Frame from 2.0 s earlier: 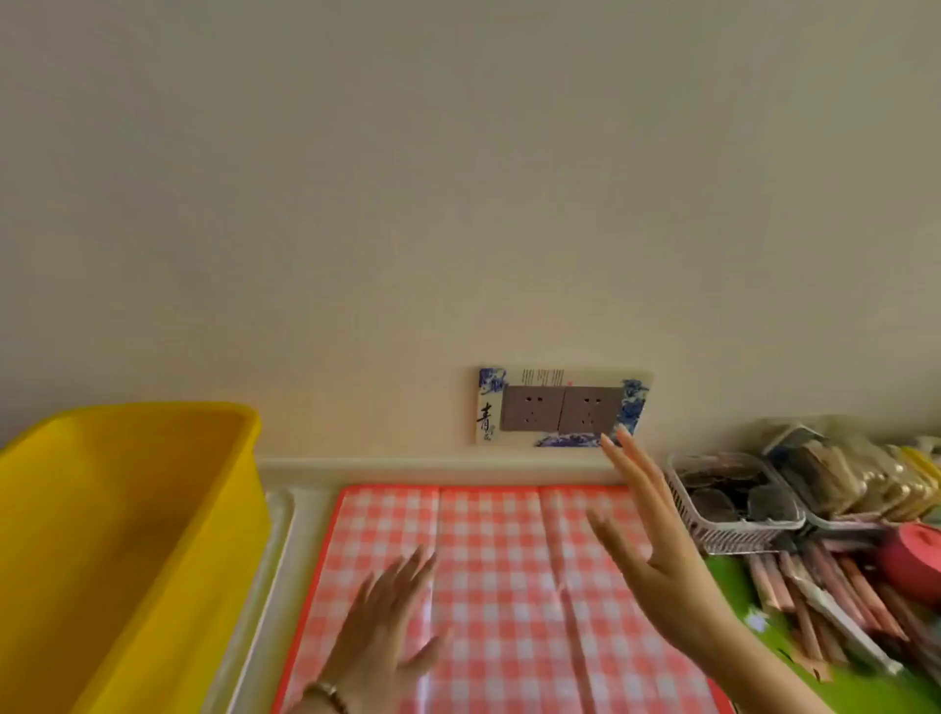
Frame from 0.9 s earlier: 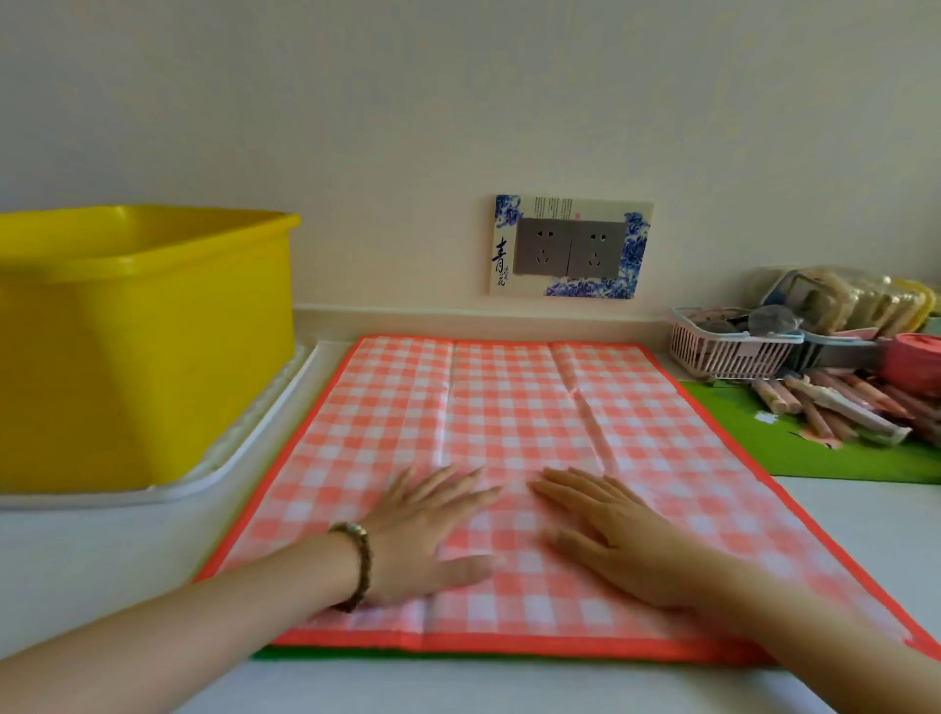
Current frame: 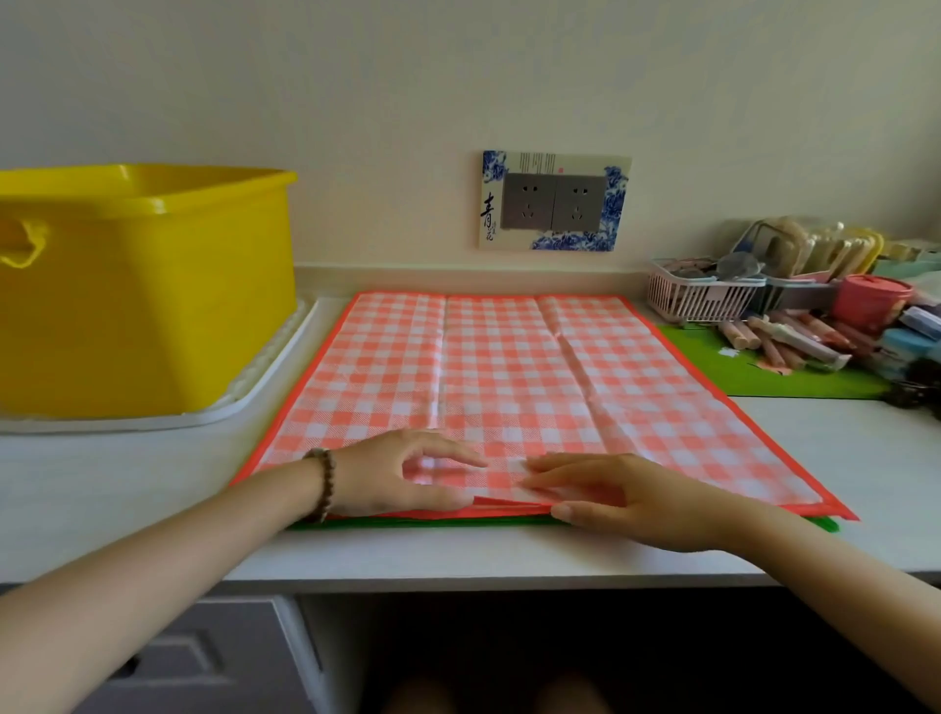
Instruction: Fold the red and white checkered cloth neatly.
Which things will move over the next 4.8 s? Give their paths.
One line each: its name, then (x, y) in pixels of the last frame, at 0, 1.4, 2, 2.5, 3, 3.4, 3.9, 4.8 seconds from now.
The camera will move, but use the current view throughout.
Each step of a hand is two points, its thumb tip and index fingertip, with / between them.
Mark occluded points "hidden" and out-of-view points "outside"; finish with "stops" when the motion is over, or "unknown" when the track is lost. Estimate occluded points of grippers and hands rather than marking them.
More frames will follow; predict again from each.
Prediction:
red and white checkered cloth: (507, 380) (495, 359) (494, 352) (492, 340) stops
left hand: (476, 499)/(499, 467) (500, 338)/(490, 330) (492, 389)/(482, 357) (492, 387)/(481, 352) (492, 386)/(489, 355) (492, 388)/(492, 360) (397, 379)/(415, 357) (450, 389)/(447, 398)
right hand: (553, 508)/(518, 483) (553, 326)/(552, 330) (519, 327)/(515, 321) (513, 363)/(516, 342) (618, 366)/(627, 346) (500, 366)/(500, 343) (499, 370)/(499, 346) (515, 405)/(493, 387)

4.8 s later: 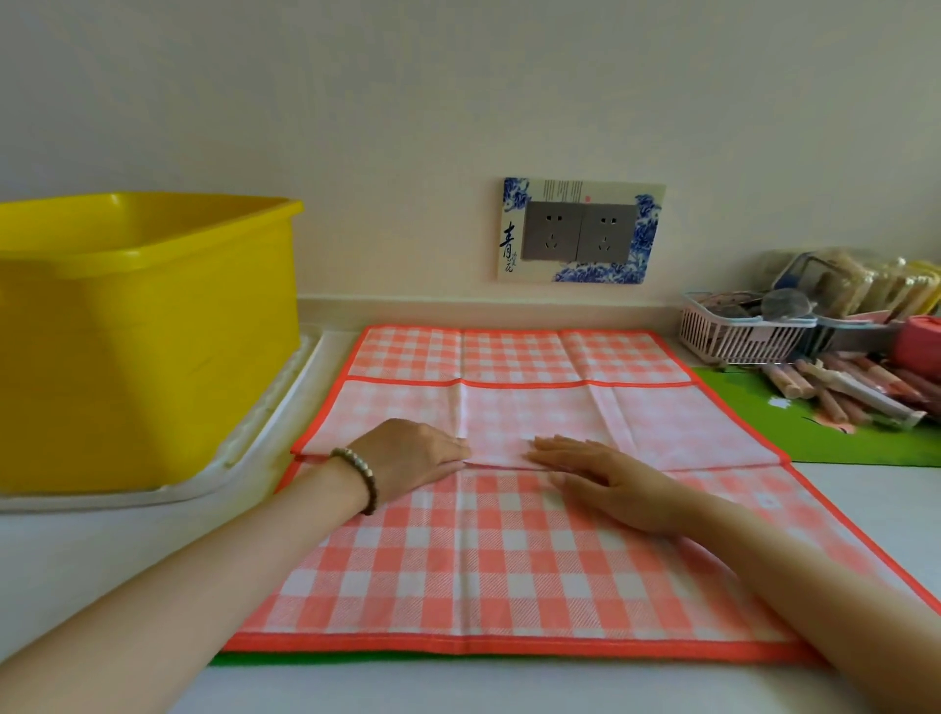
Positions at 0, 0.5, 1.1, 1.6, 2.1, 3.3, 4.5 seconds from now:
red and white checkered cloth: (526, 397) (520, 414) (551, 426) (532, 426) (525, 433) stops
left hand: (473, 459)/(466, 460) (452, 453)/(452, 472) (470, 399)/(476, 383) (523, 446)/(521, 401) (512, 452)/(502, 413) (525, 467)/(502, 409) (413, 456)/(424, 417)
right hand: (549, 477)/(521, 451) (610, 467)/(595, 473) (631, 417)/(638, 429) (594, 408)/(590, 406) (583, 393)/(576, 390) (668, 433)/(671, 404) (523, 441)/(518, 408)

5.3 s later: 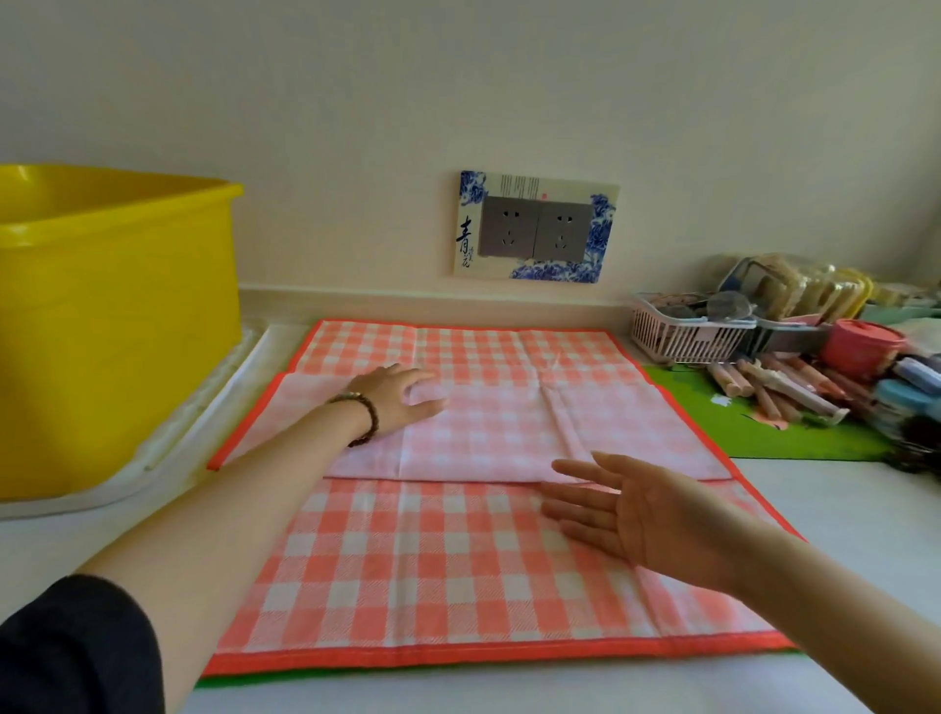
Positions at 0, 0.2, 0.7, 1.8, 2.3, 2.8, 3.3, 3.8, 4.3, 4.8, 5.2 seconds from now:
red and white checkered cloth: (478, 427) (474, 440) (514, 474) (515, 487) (522, 430) (512, 414) (512, 414) (516, 416) (516, 416) (513, 414) (503, 450)
left hand: (448, 402)/(436, 376) (433, 411)/(427, 387) (473, 484)/(439, 468) (413, 677)/(461, 493) (300, 523)/(274, 533) (451, 465)/(430, 433) (483, 509)/(498, 476) (485, 526)/(493, 483) (480, 532)/(489, 485) (500, 529)/(498, 466) (397, 501)/(475, 469)
right hand: (591, 459)/(548, 467) (579, 453)/(545, 453) (548, 380)/(541, 386) (616, 542)/(559, 518) (588, 473)/(608, 505) (578, 442)/(587, 445) (526, 491)/(503, 455) (526, 537)/(497, 480) (622, 533)/(578, 487) (591, 489)/(561, 464) (616, 550)/(580, 526)

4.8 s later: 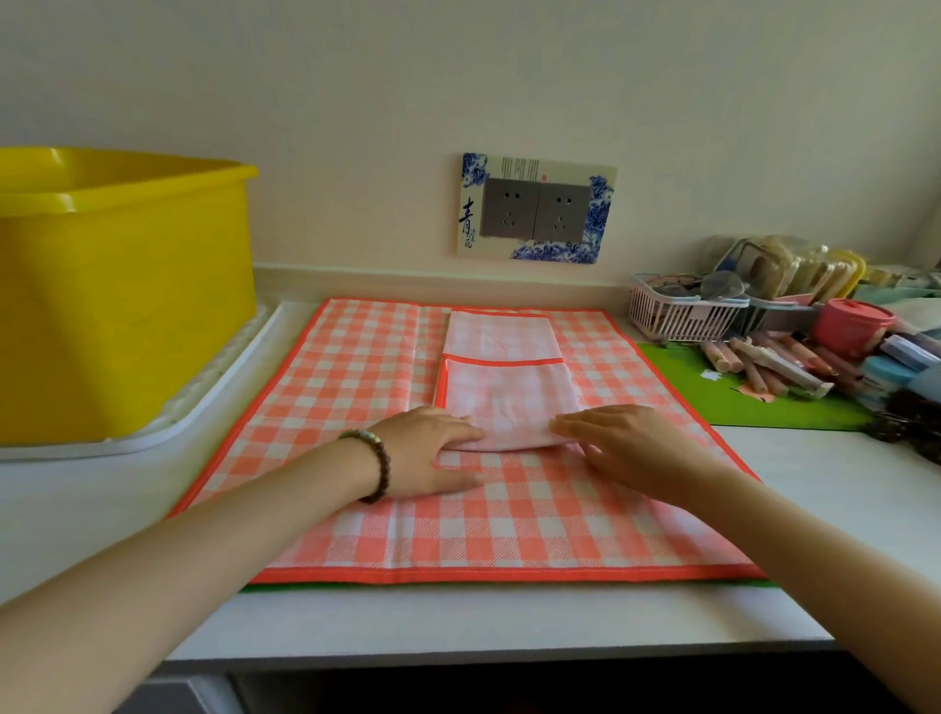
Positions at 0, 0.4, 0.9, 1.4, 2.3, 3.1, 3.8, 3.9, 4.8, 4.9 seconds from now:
red and white checkered cloth: (506, 378) (495, 408) (496, 460) (495, 458) (483, 395) (487, 395) (479, 394) stops
left hand: (491, 478)/(492, 426) (398, 453)/(470, 426) (386, 518)/(444, 499) (416, 485)/(441, 432) (425, 419)/(403, 402) (448, 392)/(449, 369) (447, 368)/(442, 346) stops
right hand: (577, 447)/(550, 426) (592, 491)/(562, 474) (592, 500)/(525, 458) (570, 475)/(526, 448) (529, 411)/(550, 402) (458, 390)/(456, 365) (504, 394)/(519, 366) (506, 394)/(519, 367) (506, 374)/(527, 352) (508, 374)/(528, 352)

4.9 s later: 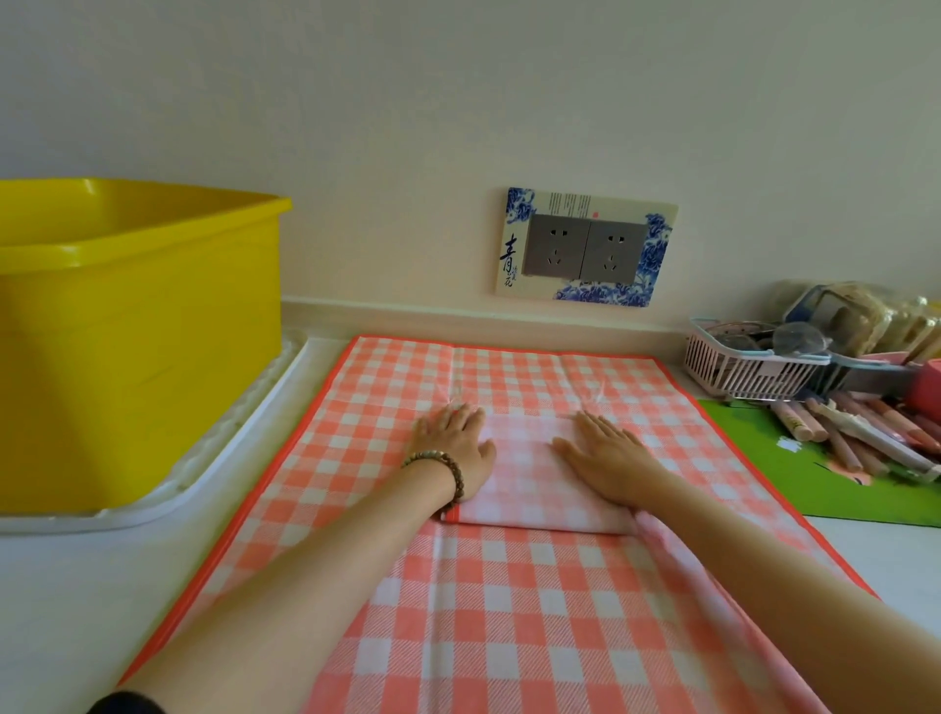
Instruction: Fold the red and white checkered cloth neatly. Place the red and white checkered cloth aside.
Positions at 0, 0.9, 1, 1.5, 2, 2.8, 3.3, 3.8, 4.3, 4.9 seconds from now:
red and white checkered cloth: (529, 470) (534, 468) (538, 469) (653, 455) outside outside (929, 555) (934, 547) stops
left hand: (490, 434)/(481, 401) (474, 444)/(457, 455) (475, 450)/(464, 453) (564, 436)/(563, 441) (827, 478)/(832, 483) (852, 530)/(833, 531) (839, 524)/(816, 521) (714, 505)/(679, 481) (516, 686)/(492, 544) outside/(500, 639)
right hand: (555, 438)/(576, 409) (608, 459)/(603, 462) (606, 459)/(603, 456) (702, 443)/(691, 436) outside outside outside (786, 492)/(768, 471) (553, 644)/(539, 554) outside/(512, 682)

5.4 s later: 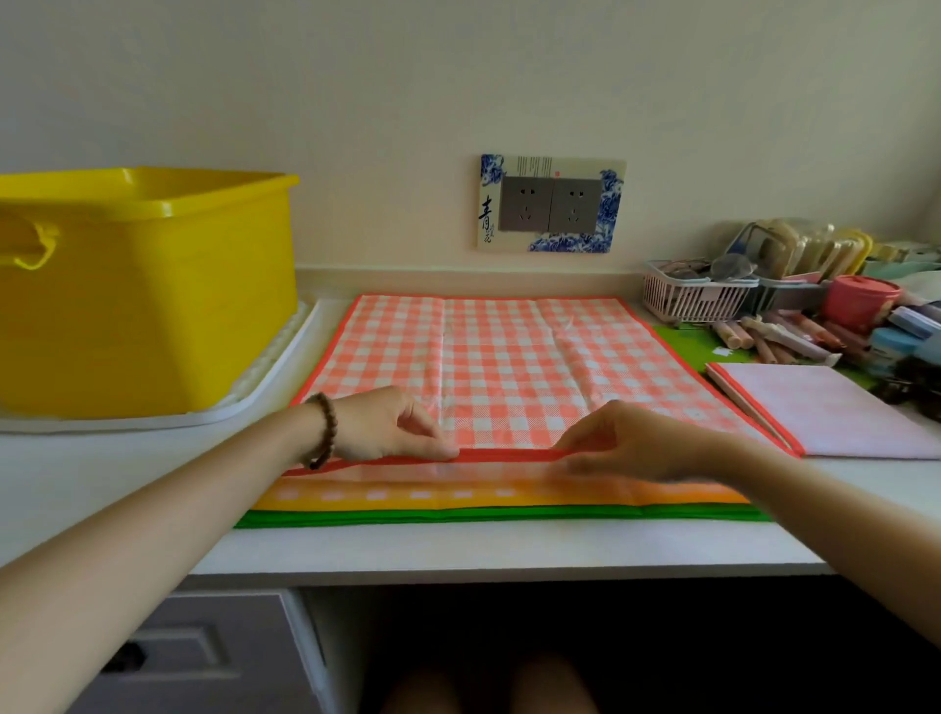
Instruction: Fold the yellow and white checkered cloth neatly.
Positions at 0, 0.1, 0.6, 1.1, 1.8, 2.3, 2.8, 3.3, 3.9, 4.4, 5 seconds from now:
red and white checkered cloth: (503, 378) (504, 376) (523, 343) (501, 353) stops
left hand: (459, 460)/(452, 473) (462, 431)/(447, 448) (462, 295)/(454, 305) (493, 342)/(486, 315) (493, 384)/(485, 354) (489, 385)/(482, 357) (500, 389)/(483, 356) (495, 392)/(484, 360) (415, 394)/(411, 366) (443, 403)/(437, 363) (453, 384)/(462, 381)
right hand: (552, 467)/(538, 466) (564, 446)/(558, 452) (583, 291)/(579, 290) (543, 309)/(543, 310) (498, 355)/(492, 349) (534, 365)/(534, 345) (615, 362)/(621, 347) (510, 378)/(505, 355) (512, 380)/(506, 356) (527, 383)/(522, 359) (532, 388)/(518, 369)

